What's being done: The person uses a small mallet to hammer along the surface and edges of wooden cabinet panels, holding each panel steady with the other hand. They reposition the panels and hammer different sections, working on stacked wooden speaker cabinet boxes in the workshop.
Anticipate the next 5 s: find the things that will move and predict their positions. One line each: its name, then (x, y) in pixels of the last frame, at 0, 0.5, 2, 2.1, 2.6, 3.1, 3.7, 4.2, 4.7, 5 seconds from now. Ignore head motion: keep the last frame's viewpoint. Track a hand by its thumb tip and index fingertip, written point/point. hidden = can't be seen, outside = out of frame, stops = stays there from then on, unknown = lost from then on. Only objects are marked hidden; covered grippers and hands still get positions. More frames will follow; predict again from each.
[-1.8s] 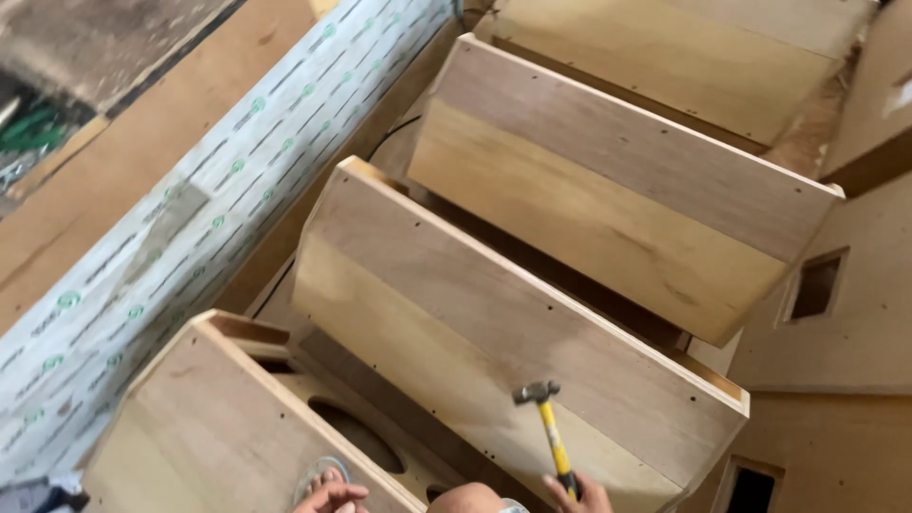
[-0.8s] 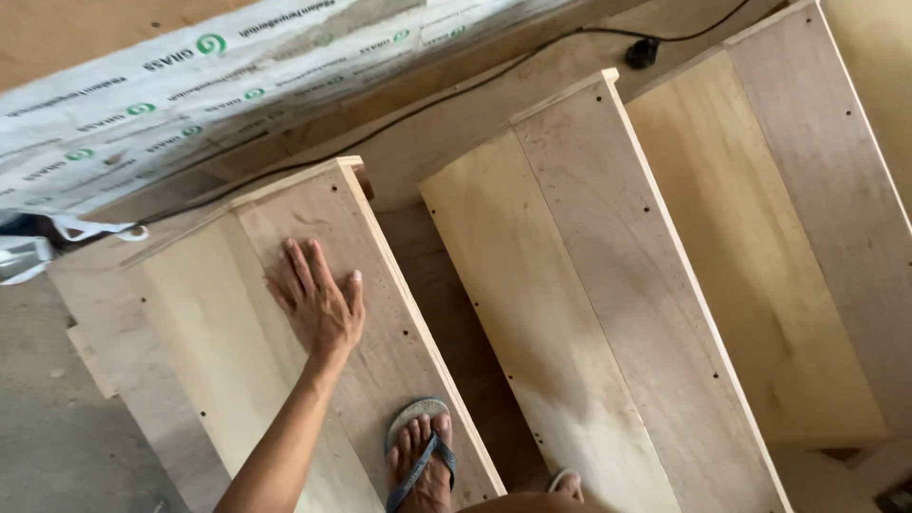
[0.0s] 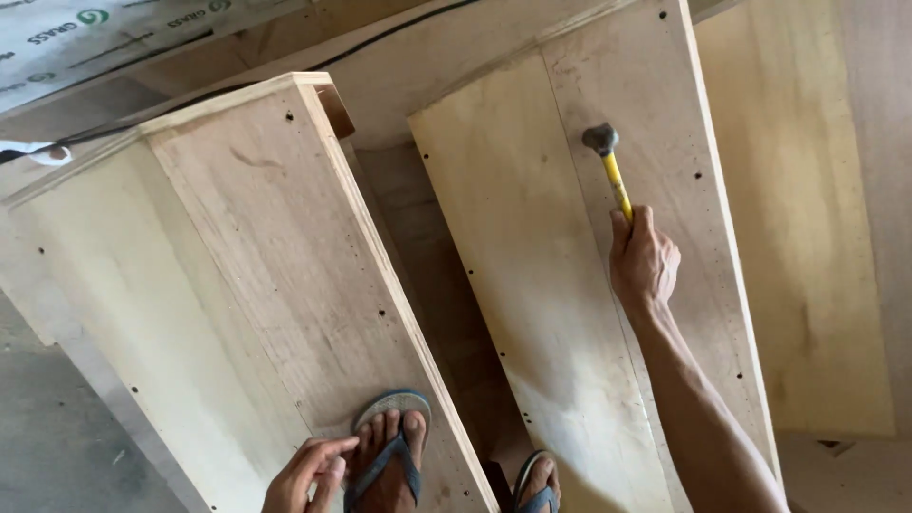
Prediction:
yellow-handled ball-peen hammer: (618, 191) (642, 190) (642, 163) (656, 157) (625, 156) (643, 149) (692, 113) (636, 111) (664, 108) (684, 48)
left hand: (337, 465)/(352, 447) (388, 477)/(390, 484) (393, 463)/(396, 468) (394, 465)/(400, 471) (393, 447)/(398, 454) (396, 446)/(402, 443) (390, 444)/(397, 441) (392, 445)/(400, 438) (395, 438)/(404, 432) (392, 437)/(401, 432)
right hand: (618, 214)/(632, 223) (634, 204)/(642, 226) (637, 181)/(646, 202) (646, 172)/(655, 200) (617, 160)/(638, 181) (639, 156)/(662, 177) (683, 128)/(678, 154) (626, 120)/(650, 138) (657, 117)/(677, 136) (668, 72)/(686, 94)

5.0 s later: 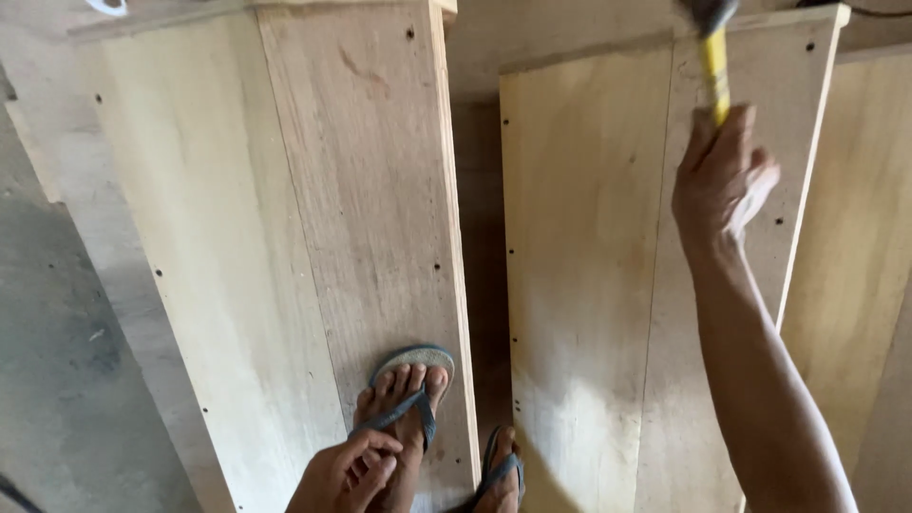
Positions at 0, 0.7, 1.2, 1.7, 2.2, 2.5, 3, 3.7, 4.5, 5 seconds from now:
yellow-handled ball-peen hammer: (718, 88) (767, 112) (711, 123) (647, 121) (694, 311) (744, 419) (750, 443) (747, 451) (744, 447) (734, 438)
left hand: (387, 463)/(392, 457) (378, 482)/(386, 474) (377, 484)/(381, 476) (381, 487)/(385, 482) outside/(354, 493) (326, 457)/(327, 445) (614, 250)/(608, 206) (591, 233)/(591, 203) (604, 202)/(575, 171) (599, 193)/(594, 185)
right hand: (702, 109)/(713, 132) (753, 136)/(736, 161) (694, 146)/(693, 164) (640, 141)/(657, 160) (692, 325)/(718, 340) (742, 436)/(773, 467) (756, 469)/(785, 494) (756, 480)/(794, 503) (755, 474)/(786, 497) (745, 464)/(779, 490)

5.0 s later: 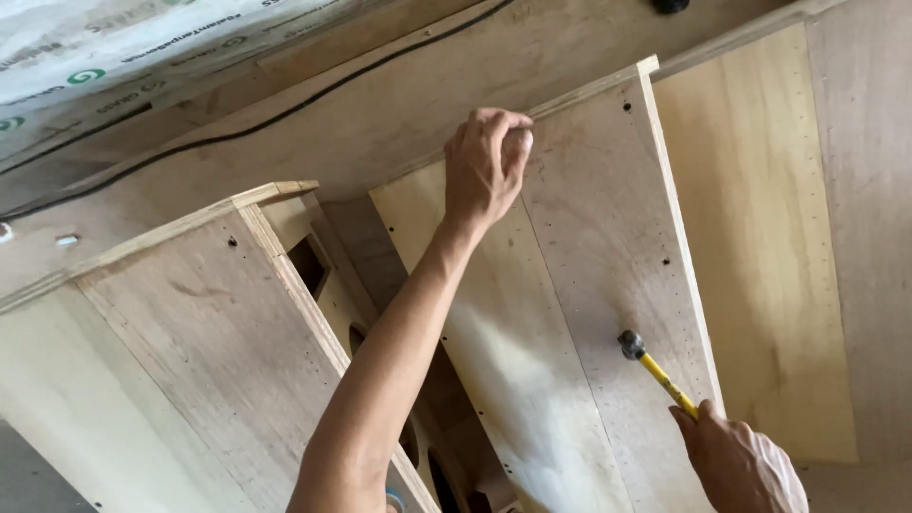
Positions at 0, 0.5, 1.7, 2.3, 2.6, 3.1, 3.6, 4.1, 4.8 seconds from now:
yellow-handled ball-peen hammer: (674, 392) (679, 400) (709, 371) (696, 347) (651, 344) (648, 338) (653, 318) (653, 406) (625, 357)
left hand: (526, 134)/(522, 124) (277, 278)/(271, 255) (325, 379)/(252, 368) (313, 401)/(251, 388) (324, 415)/(250, 396) (324, 408)/(241, 389) (321, 410)/(242, 391) (304, 413)/(221, 401) (324, 409)/(245, 392)
right hand: (677, 418)/(708, 444) (679, 425)/(715, 452) (692, 371)/(725, 396) (694, 360)/(692, 391) (640, 359)/(625, 373) (630, 343)/(622, 344) (642, 328)/(628, 347) (645, 408)/(623, 422) (605, 366)/(598, 356)

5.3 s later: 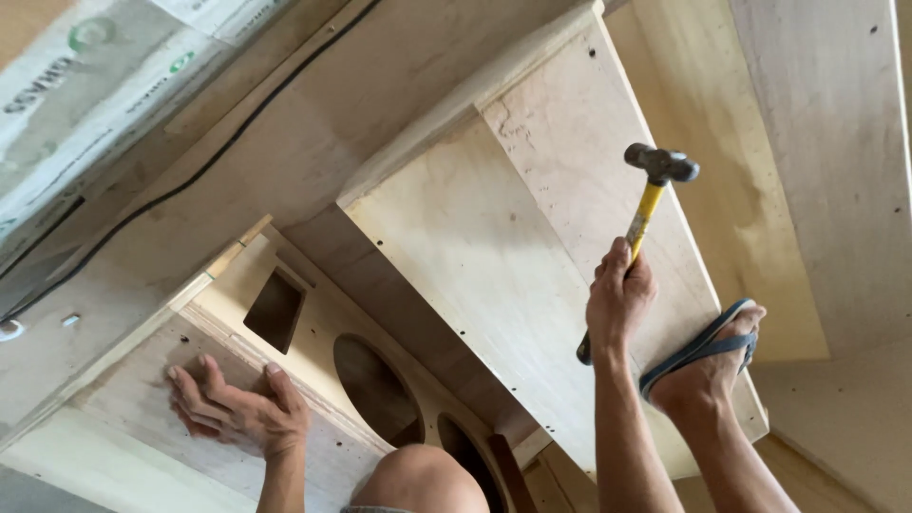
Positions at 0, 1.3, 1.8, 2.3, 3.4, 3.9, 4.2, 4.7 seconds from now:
yellow-handled ball-peen hammer: (636, 235) (736, 155) outside (829, 273) (711, 375) (681, 366) (682, 375) (673, 369)
plywood speaker cabinet: (777, 171) (777, 171) (777, 171) (777, 171) (769, 211) (742, 189) (906, 217) (866, 215)
left hand: (270, 363)/(208, 354) (286, 356)/(234, 347) unknown
right hand: (620, 242)/(605, 264) (722, 177)/(702, 195) outside (819, 280)/(820, 306) (709, 372)/(694, 369) (681, 360)/(662, 362) (685, 369)/(667, 368) (678, 365)/(663, 362)

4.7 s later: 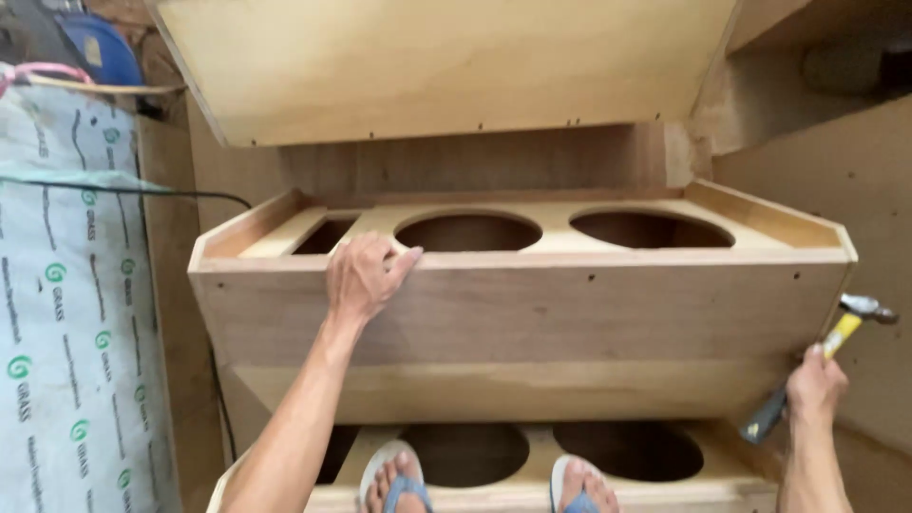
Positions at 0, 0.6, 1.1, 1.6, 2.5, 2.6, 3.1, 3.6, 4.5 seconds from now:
yellow-handled ball-peen hammer: (829, 348) (826, 338) (754, 428) (790, 373) (791, 386) (794, 423) (761, 400) (832, 401) (752, 398)
plywood speaker cabinet: (520, 306) (513, 324) (532, 326) (531, 318) (471, 291) (471, 287) (476, 293) (482, 282) (511, 289)
left hand: (412, 246)/(392, 263) (355, 179)/(347, 220) (355, 168)/(347, 214) (303, 172)/(308, 212) (523, 500)/(540, 491) (521, 498)/(541, 490) (524, 500)/(543, 489) (550, 502)/(567, 495) (541, 489)/(561, 486)
right hand: (820, 344)/(810, 348) (815, 337)/(794, 342) (741, 425)/(723, 426) (780, 385)/(751, 397) (780, 400)/(752, 403) (779, 420)/(751, 411) (748, 408)/(726, 412) (818, 412)/(791, 427) (751, 415)/(730, 409)

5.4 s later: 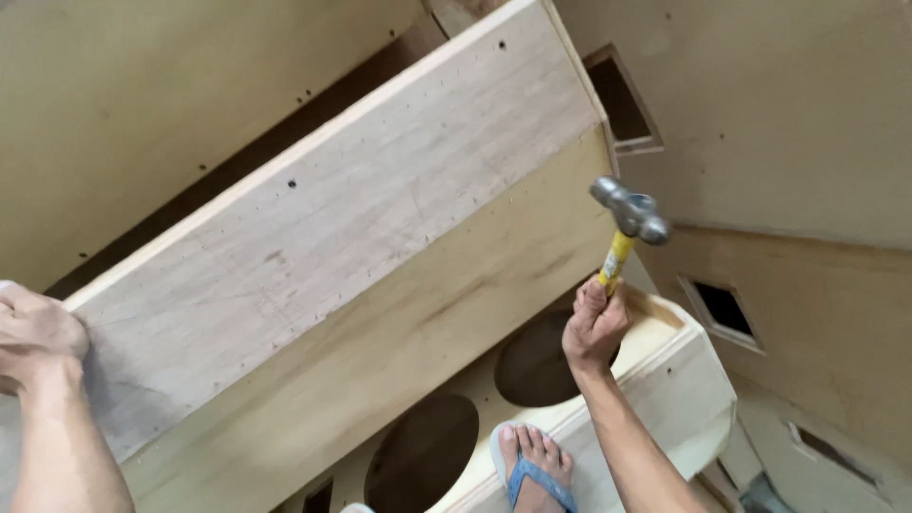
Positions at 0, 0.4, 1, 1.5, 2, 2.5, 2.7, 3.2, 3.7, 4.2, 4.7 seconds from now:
yellow-handled ball-peen hammer: (611, 268) (603, 258) (585, 275) (589, 245) (598, 255) (596, 286) (563, 266) (543, 278) (531, 247) (507, 254) (518, 278)
plywood speaker cabinet: (363, 271) (358, 278) (357, 271) (359, 266) (362, 264) (361, 267) (363, 267) (364, 262) (361, 270) (349, 268) (339, 258)
left hand: (6, 290)/(54, 314) outside/(38, 315) (11, 284)/(33, 307) outside/(58, 314) outside/(35, 310) outside/(40, 309) outside/(45, 303) outside/(24, 307) outside/(28, 307) outside/(24, 305) outside/(15, 309)
right hand: (594, 282)/(584, 288) (590, 280)/(576, 298) (564, 284)/(558, 282) (569, 264)/(564, 271) (578, 276)/(573, 285) (568, 292)/(563, 294) (551, 285)/(555, 301) (532, 294)/(540, 294) (523, 262)/(538, 267) (505, 276)/(517, 283) (516, 304)/(527, 312)

